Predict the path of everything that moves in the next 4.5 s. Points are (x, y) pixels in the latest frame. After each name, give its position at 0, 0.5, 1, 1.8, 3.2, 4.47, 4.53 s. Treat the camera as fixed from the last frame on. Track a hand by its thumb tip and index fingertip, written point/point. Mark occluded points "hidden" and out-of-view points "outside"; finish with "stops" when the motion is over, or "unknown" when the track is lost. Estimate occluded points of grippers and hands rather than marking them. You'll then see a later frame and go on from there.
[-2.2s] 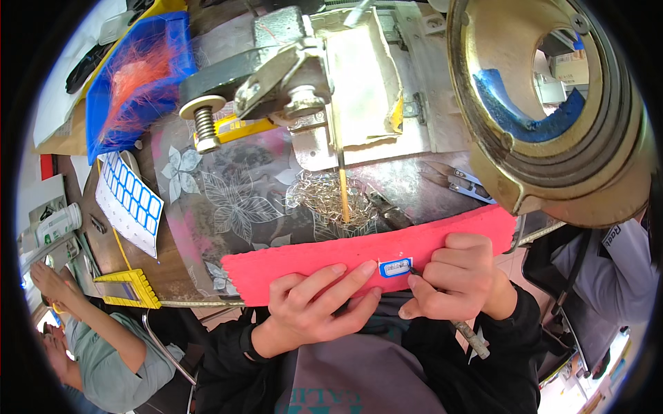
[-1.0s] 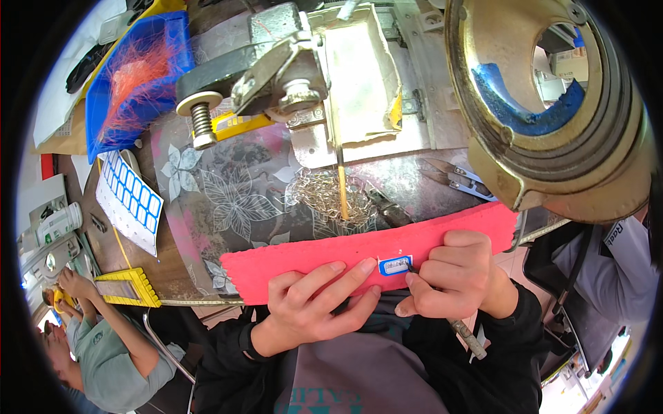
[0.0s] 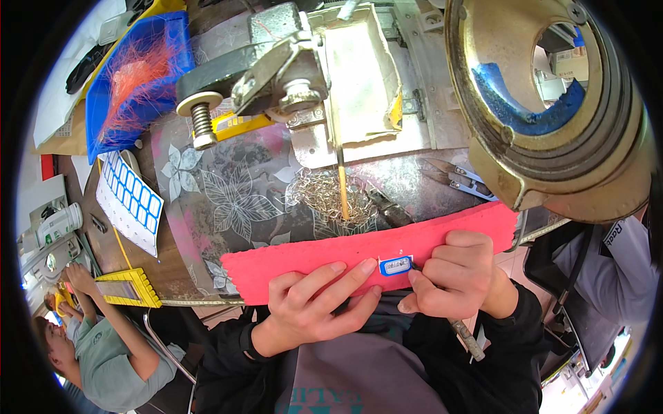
red foam board with label: (368, 255) (368, 255) (368, 254) (368, 254) (368, 253) (376, 249) (380, 246)
grey-green pen: (454, 322) (456, 322) (455, 323) (460, 322) (458, 323) (469, 307) (477, 309)
right hand: (393, 302)/(419, 281) (392, 307)/(430, 291) (391, 306)/(429, 291) (396, 307)/(433, 291) (393, 308)/(431, 291) (408, 307)/(439, 281) (419, 306)/(449, 281)

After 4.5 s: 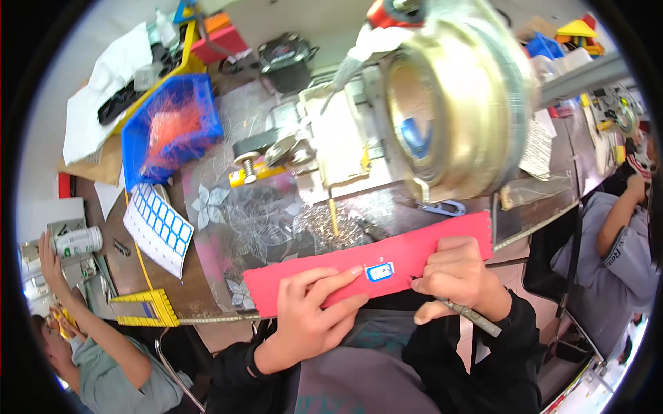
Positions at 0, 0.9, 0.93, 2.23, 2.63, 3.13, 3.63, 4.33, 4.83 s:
red foam board with label: (370, 265) (436, 266) (442, 266) (526, 208) (533, 202) (548, 208) (543, 208) (550, 211) (546, 217)
grey-green pen: (460, 309) (533, 143) stops
long flat grey metal bar: hidden (527, 193) (527, 193) (540, 167) (543, 167) (550, 193) (547, 194) (548, 198) (545, 205)
left hand: (350, 306)/(362, 298) (356, 326)/(376, 285) (360, 328)/(380, 288) (500, 179)/(509, 163) (504, 180)/(523, 160) (509, 215)/(532, 173) (497, 238)/(521, 186) (495, 233)/(525, 186) (508, 261)/(541, 213)
right hand: (406, 310)/(429, 286) (548, 165)/(553, 141) (550, 169)/(556, 146) (540, 216)/(518, 218) (538, 208)/(525, 220) (537, 208)/(526, 219) (543, 208)/(534, 223) (537, 217)/(526, 232) (541, 240)/(530, 255)

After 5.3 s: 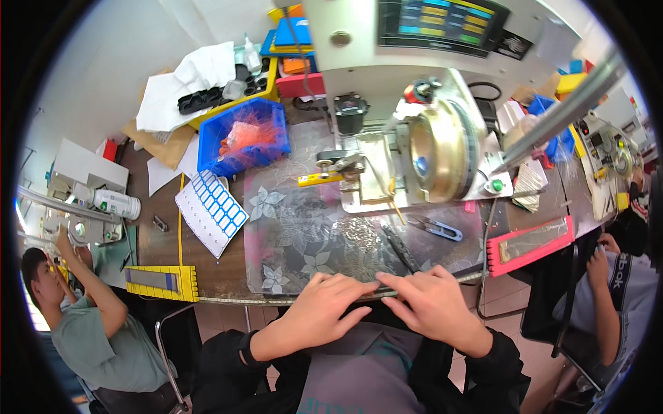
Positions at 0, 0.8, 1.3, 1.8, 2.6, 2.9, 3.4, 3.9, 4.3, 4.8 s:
small metal fishing hook: hidden (338, 243) (335, 271) (335, 262) (342, 280) (347, 277) (351, 289) (365, 286) (371, 278) (374, 212)
left hand: (367, 312)/(375, 287) (324, 284)/(333, 262) (314, 285)/(321, 264) (319, 276)/(322, 260) (327, 282)/(327, 270) (328, 282)/(332, 268) (360, 184)/(356, 148) (355, 167)/(363, 163) (367, 177)/(368, 180) (334, 204)/(338, 206)
right hand: (390, 301)/(386, 277) (354, 275)/(343, 245) (359, 298)/(339, 271) (363, 291)/(341, 260) (344, 285)/(350, 279) (348, 280)/(355, 281) (351, 295)/(363, 291) (364, 289)/(374, 290) (370, 282)/(379, 281) (371, 217)/(375, 224)

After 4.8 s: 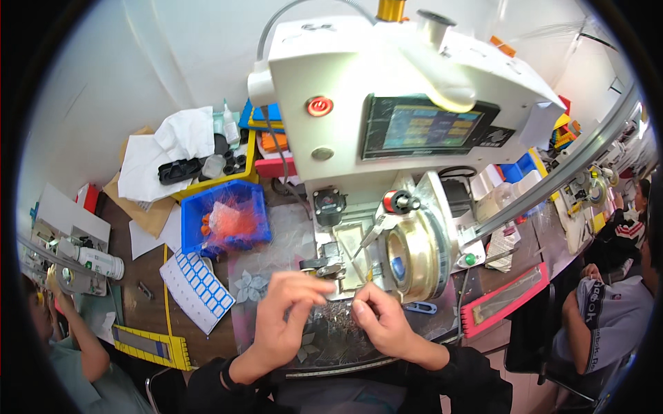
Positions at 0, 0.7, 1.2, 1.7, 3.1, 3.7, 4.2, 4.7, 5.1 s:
small metal fishing hook: (354, 299) (354, 270) (354, 267) (351, 265) hidden hidden hidden hidden hidden
left hand: (319, 303)/(322, 303) (278, 268)/(293, 273) (278, 265)/(292, 273) (287, 248)/(306, 244) (288, 225)/(321, 235) (284, 229)/(301, 235) (303, 221)/(317, 228) (305, 227)/(323, 231) (298, 248)/(309, 239)
right hand: (353, 305)/(356, 309) (355, 272)/(358, 278) (352, 270)/(357, 275) (348, 267)/(357, 273) (341, 327)/(344, 320) (375, 377)/(373, 364) (401, 371)/(400, 360) (619, 210)/(615, 201) (631, 147)/(626, 138)

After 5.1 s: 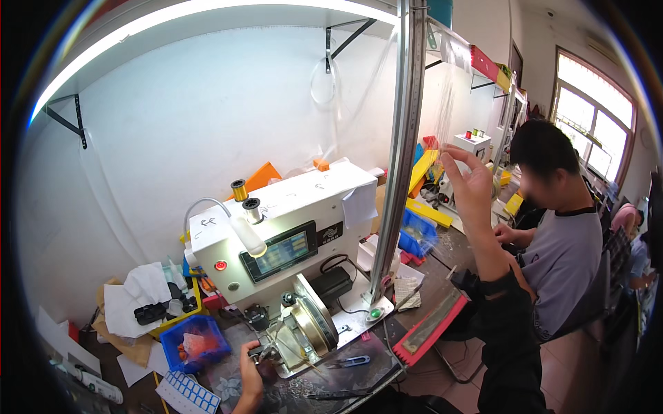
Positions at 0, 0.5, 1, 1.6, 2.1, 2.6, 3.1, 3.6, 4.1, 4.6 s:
left hand: (254, 352)/(260, 344) (233, 357)/(236, 348) (292, 391)/(292, 368) (290, 408)/(298, 413) (247, 411)/(252, 412) (195, 386)/(198, 390) (285, 385)/(285, 388) (294, 387)/(298, 384) (287, 358)/(283, 338) (296, 352)/(296, 338)
right hand: (447, 156)/(447, 150) (461, 208)/(457, 207) (354, 367)/(352, 361) outside (333, 380)/(352, 375) (412, 340)/(424, 340) (362, 374)/(348, 350) (335, 358)/(335, 352) (337, 328)/(329, 326) (327, 332)/(318, 329)

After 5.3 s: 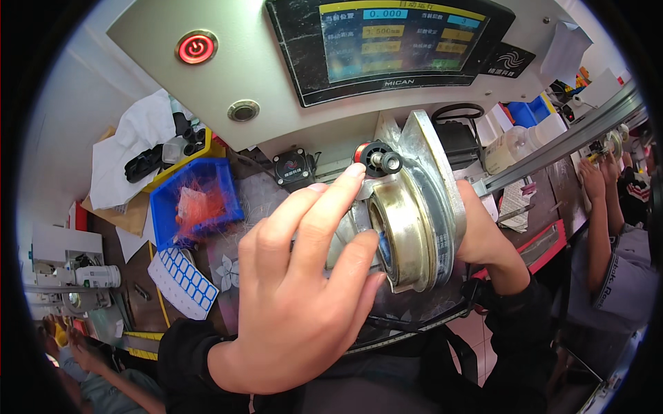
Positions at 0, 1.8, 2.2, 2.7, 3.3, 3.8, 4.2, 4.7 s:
left hand: (349, 276)/(360, 246) (268, 269)/(270, 259) (253, 267)/(263, 259) (255, 270)/(264, 259) (293, 251)/(312, 239) (292, 268)/(299, 260) (344, 344)/(350, 343) (303, 335)/(328, 323)
right hand: (406, 237)/(396, 224) (480, 204)/(491, 225) (532, 185)/(537, 206) (492, 211)/(493, 221) (492, 283)/(496, 285) (393, 348)/(397, 338) (358, 306)/(342, 305) (340, 270)/(346, 287)

